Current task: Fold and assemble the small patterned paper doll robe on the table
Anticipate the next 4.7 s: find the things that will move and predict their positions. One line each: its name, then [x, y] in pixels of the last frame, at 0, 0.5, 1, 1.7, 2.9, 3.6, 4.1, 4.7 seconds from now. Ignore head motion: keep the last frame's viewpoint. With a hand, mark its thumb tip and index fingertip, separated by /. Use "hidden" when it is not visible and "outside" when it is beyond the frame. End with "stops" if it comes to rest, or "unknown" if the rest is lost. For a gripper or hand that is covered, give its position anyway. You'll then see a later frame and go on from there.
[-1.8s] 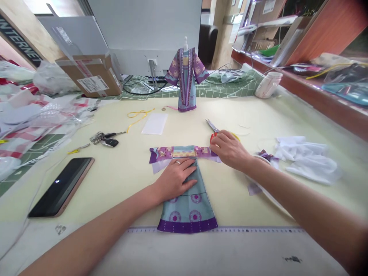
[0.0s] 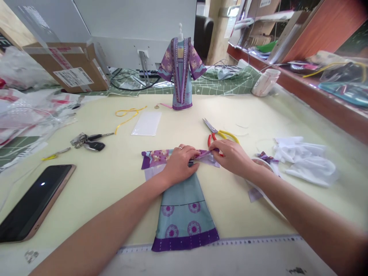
left hand: [197, 162]/[201, 154] [203, 199]/[197, 172] [203, 214]/[201, 179] [192, 229]/[191, 194] [197, 211]/[199, 182] [198, 210]/[201, 183] [190, 170]/[194, 169] [191, 165]/[193, 168]
right hand: [215, 151]/[211, 152] [208, 151]/[206, 153] [197, 146]/[197, 148] [204, 172]/[196, 168] [202, 171]/[194, 169] [202, 169]/[195, 167] [203, 169]/[194, 166] [210, 172]/[202, 171]

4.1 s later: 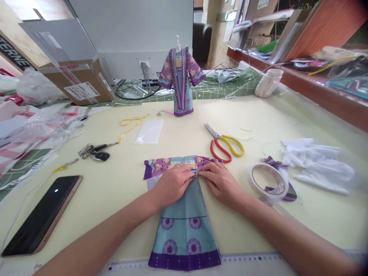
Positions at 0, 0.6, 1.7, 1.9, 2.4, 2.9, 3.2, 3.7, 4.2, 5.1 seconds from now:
left hand: [192, 179]/[197, 177] [194, 173]/[195, 177] [195, 173]/[197, 175] [195, 173]/[196, 175] [196, 172]/[197, 174] [195, 176]/[199, 174] [195, 181]/[201, 175] [196, 182]/[201, 175] [194, 180]/[200, 174] [193, 185]/[198, 173]
right hand: [205, 177]/[197, 175] [213, 181]/[204, 180] [211, 183]/[203, 181] [211, 182]/[201, 180] [211, 182]/[202, 180] [211, 182]/[202, 179] [210, 183]/[202, 179] [210, 183]/[201, 178] [211, 182]/[200, 176] [210, 190]/[201, 187]

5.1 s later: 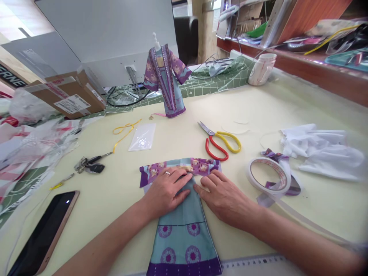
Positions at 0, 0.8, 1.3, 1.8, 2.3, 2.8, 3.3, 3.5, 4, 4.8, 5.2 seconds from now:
teal and purple paper doll robe with flower-patterned skirt: [181, 208] [179, 212] [180, 211] [182, 212] [179, 215] [179, 214] [182, 214] [184, 213] [186, 215] [175, 204] [176, 178]
left hand: [188, 190]/[193, 176] [159, 221]/[162, 197] [142, 190]/[145, 183] [145, 181]/[147, 182] [137, 179]/[141, 181] [164, 221]/[165, 192] [181, 224]/[178, 194] [197, 237]/[195, 200] [164, 173]/[161, 176] [156, 159]/[156, 160] [170, 158]/[176, 152]
right hand: [206, 192]/[198, 190] [200, 198]/[187, 193] [193, 183]/[189, 175] [176, 198]/[159, 200] [169, 206]/[167, 210] [197, 199]/[187, 185] [194, 180]/[190, 172] [189, 166]/[191, 164] [190, 168]/[192, 169] [186, 159]/[189, 161] [176, 179]/[173, 176]

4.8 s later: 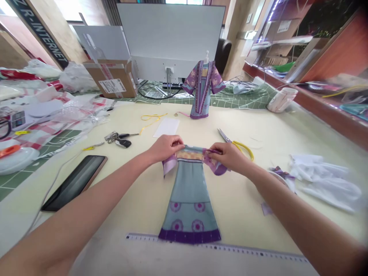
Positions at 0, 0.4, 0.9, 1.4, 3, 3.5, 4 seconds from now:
teal and purple paper doll robe with flower-patterned skirt: [189, 189] [192, 169] [192, 170] [194, 170] [195, 172] stops
left hand: [185, 147]/[183, 149] [192, 151]/[197, 147] [185, 174]/[190, 165] [187, 218]/[195, 196] [180, 182]/[176, 179] unknown
right hand: [209, 153]/[211, 157] [198, 168]/[194, 165] [215, 209]/[204, 205] [230, 219]/[218, 207] [214, 180]/[218, 181] unknown

